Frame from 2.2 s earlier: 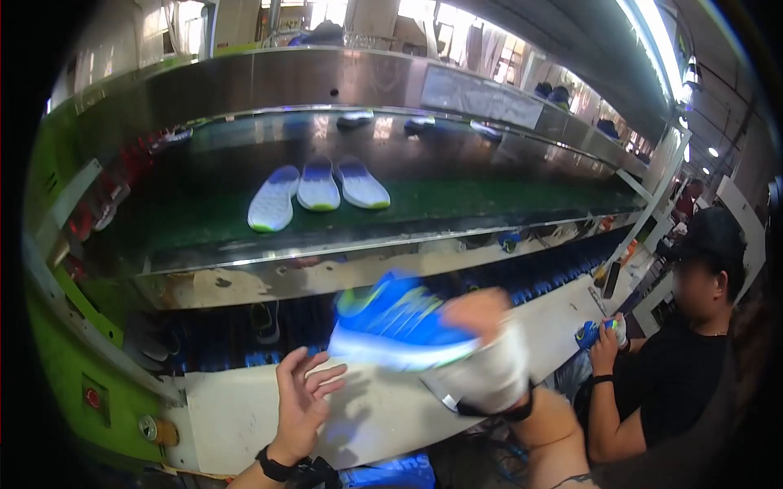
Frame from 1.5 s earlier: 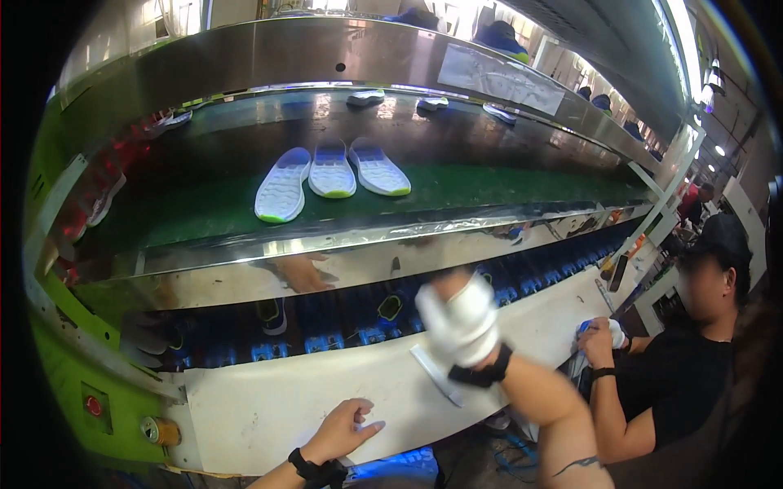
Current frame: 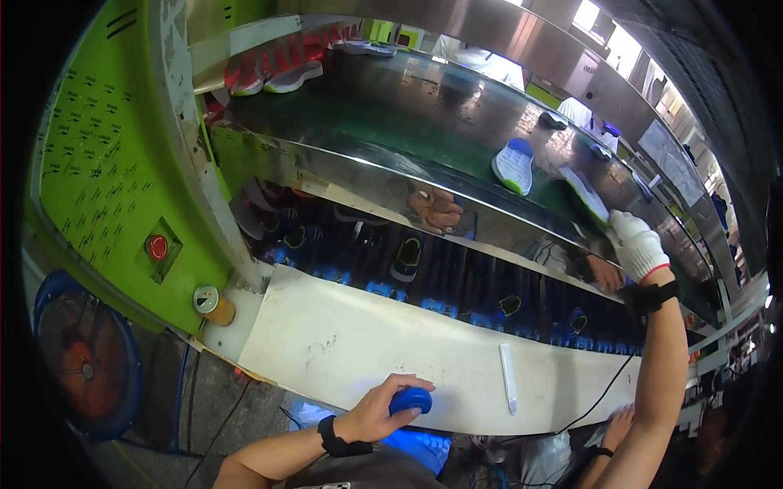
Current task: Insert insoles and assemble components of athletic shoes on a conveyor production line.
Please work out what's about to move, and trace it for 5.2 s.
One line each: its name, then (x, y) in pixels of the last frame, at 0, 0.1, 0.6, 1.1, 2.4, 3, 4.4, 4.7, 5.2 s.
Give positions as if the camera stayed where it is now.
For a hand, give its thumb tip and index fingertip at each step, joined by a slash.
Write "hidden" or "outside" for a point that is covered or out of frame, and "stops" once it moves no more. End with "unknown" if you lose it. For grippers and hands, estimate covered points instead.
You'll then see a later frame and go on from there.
blue shoe upper on last: (410, 401) (412, 400) (408, 401) (411, 402) (401, 397) (389, 393) (376, 398) (382, 397) (397, 380)
white and green shoe sole: (585, 196) (598, 204) (464, 393) (449, 414) (407, 412) (392, 410) (405, 398) (395, 395) (400, 383)
left hand: (420, 412)/(421, 385) (420, 413)/(420, 386) (420, 401)/(419, 384) (418, 419)/(423, 393) (403, 391)/(408, 390) (393, 387)/(375, 393) (386, 428)/(390, 383) (385, 416)/(391, 378) (386, 398)/(388, 369)
right hand: (611, 228)/(614, 224) (627, 244)/(628, 238) (485, 385)/(486, 374) (469, 409)/(456, 411) (386, 423)/(404, 412) (382, 422)/(400, 406) (442, 387)/(419, 396) (385, 407)/(401, 372) (426, 366)/(422, 360)

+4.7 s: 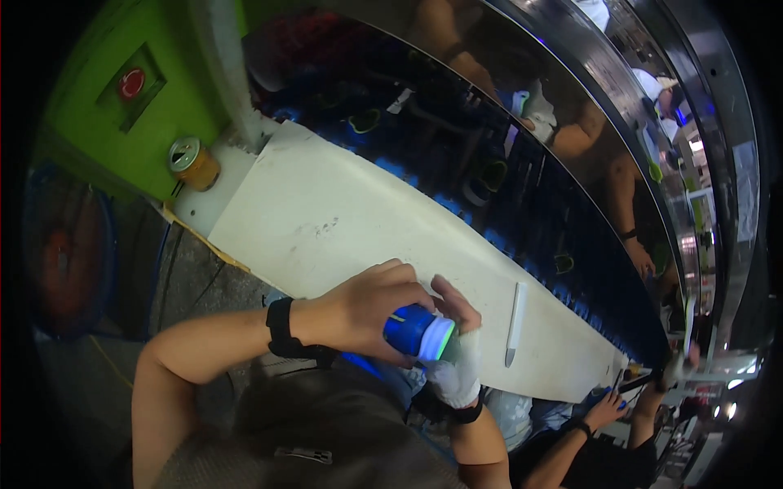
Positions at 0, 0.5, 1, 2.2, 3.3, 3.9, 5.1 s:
blue sneaker with white sole: (486, 182) (486, 182) (486, 182) (486, 182) (486, 182) (470, 228) (406, 319)
blue shoe upper on last: (407, 330) (433, 310) (439, 357) (410, 306) hidden hidden hidden
white and green shoe sole: (438, 340) (453, 325) (459, 352) (411, 329) hidden hidden hidden
left hand: (407, 358)/(431, 310) (412, 332)/(422, 293) (414, 354)/(429, 336) (401, 311)/(416, 280) (380, 329)/(387, 299) (368, 273)/(369, 233) (370, 375)/(356, 276)
right hand: (405, 342)/(438, 300) (476, 303)/(470, 291) (446, 350)/(449, 302) (381, 332)/(426, 310) (473, 229)/(494, 220) (494, 243)/(472, 235) (469, 332)/(445, 269)

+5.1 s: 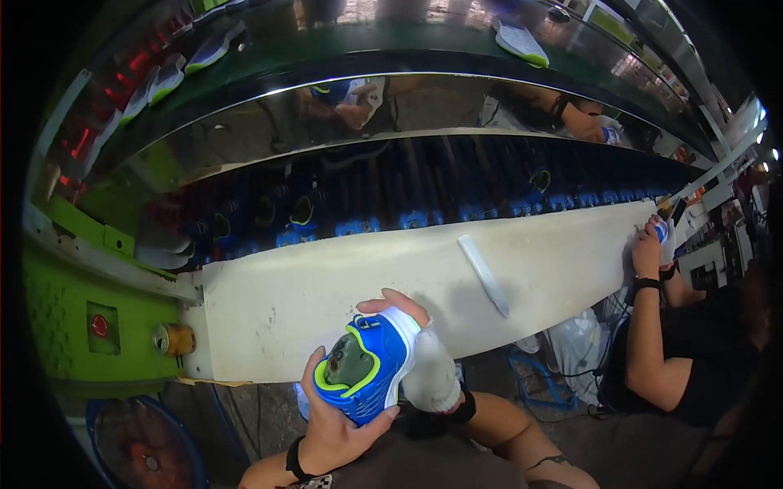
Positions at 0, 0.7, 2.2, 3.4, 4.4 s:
blue sneaker with white sole: (540, 185) (540, 185) (540, 185) hidden (317, 357)
blue sneaker with white sole: (367, 363) (349, 361) (361, 350) hidden (503, 283)
left hand: (396, 414)/(321, 348) (395, 409)/(322, 353) (374, 394)/(335, 328) (364, 353)/(356, 328) (277, 345)/(287, 301)
right hand: (431, 339)/(386, 292) (392, 342)/(383, 288) (386, 371)/(395, 314) (371, 152)/(371, 151) (314, 378)/(355, 338)

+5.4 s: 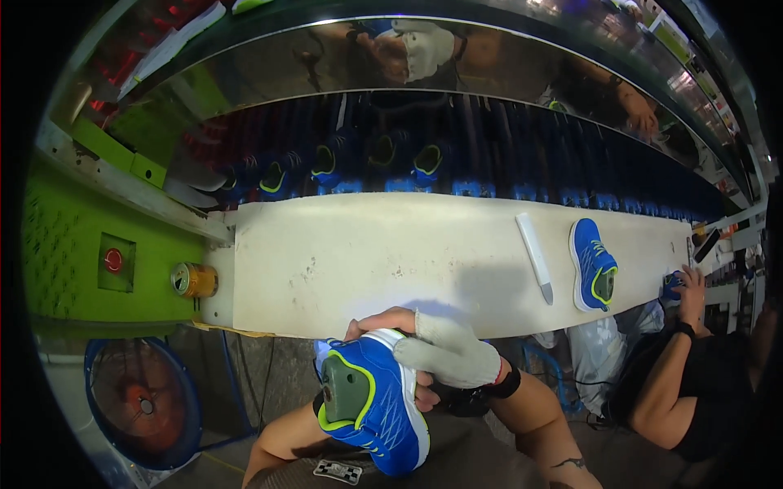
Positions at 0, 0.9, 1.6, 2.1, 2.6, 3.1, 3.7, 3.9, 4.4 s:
blue sneaker with white sole: (371, 401) (384, 389) (395, 351) (389, 349) (405, 347) (433, 317) (626, 274) (612, 278) hidden
left hand: (339, 319)/(417, 367) (386, 399)/(375, 345) (414, 353)/(385, 312) (380, 325)/(374, 305) (376, 323)/(372, 302) (394, 292)/(387, 276) (432, 323)/(424, 293) (421, 316)/(413, 293) (423, 315)/(417, 297)
right hand: (394, 348)/(363, 326) (415, 378)/(406, 335) (426, 319)/(421, 282) (408, 327)/(413, 279) (401, 339)/(410, 289) (421, 372)/(460, 306) (624, 297)/(634, 281) (612, 300)/(617, 297) (479, 107)/(500, 81)

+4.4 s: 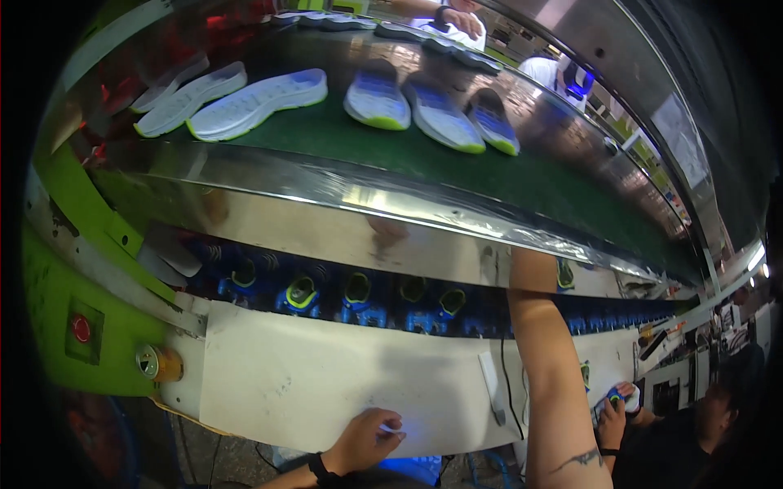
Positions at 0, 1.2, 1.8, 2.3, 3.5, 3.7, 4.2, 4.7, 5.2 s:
blue sneaker with white sole: hidden (381, 436) (386, 447) (372, 438) (396, 437) (460, 406) (548, 391) (536, 391) (536, 391)
blue shoe upper on last: (450, 304) (450, 304) (450, 304) (450, 304) (450, 304) (450, 304) (450, 304) (425, 354) (396, 406)
white and green shoe sole: (492, 120) (492, 120) (492, 120) (492, 120) (492, 120) (492, 120) (492, 120) (496, 145) (603, 332)
left hand: (401, 436)/(396, 420) (399, 468)/(376, 417) (399, 479)/(367, 439) (384, 463)/(354, 426) (399, 469)/(395, 417) (417, 436)/(418, 381) (411, 383)/(402, 352) (460, 307)/(464, 281) (376, 410)/(403, 378)
right hand: (469, 251)/(491, 225) (454, 426)/(432, 394) (457, 450)/(422, 408) (422, 430)/(409, 406) (403, 469)/(423, 422) (479, 436)/(508, 413) (533, 408)/(563, 402) (495, 194)/(507, 183) (619, 356)/(628, 342)

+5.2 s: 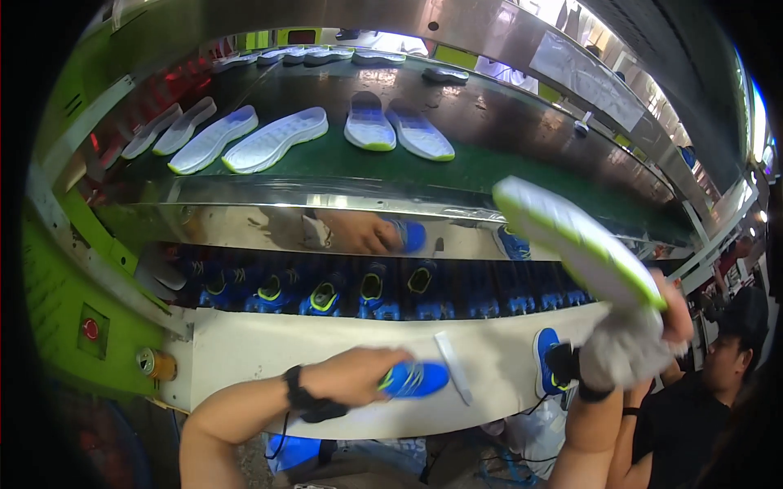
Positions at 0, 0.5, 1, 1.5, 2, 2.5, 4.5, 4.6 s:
blue shoe upper on last: (407, 379) (320, 404) (337, 422) (337, 418) (335, 419) (321, 415) stops
white and green shoe sole: (577, 244) (409, 379) (374, 439) (346, 437) (342, 435) (329, 440) (326, 426) (324, 425)
left hand: (390, 393)/(413, 358) (363, 448)/(371, 419) (342, 415)/(341, 397) (361, 447)/(336, 437) (364, 452)/(335, 437) (322, 420)/(330, 410) (342, 442)/(328, 425) (340, 442)/(326, 424)
right hand: (610, 282)/(615, 267) (432, 364)/(425, 352) (403, 420)/(389, 420) (369, 441)/(377, 432) (367, 447)/(385, 434) (333, 443)/(326, 425) (342, 444)/(356, 410) (343, 443)/(353, 410)

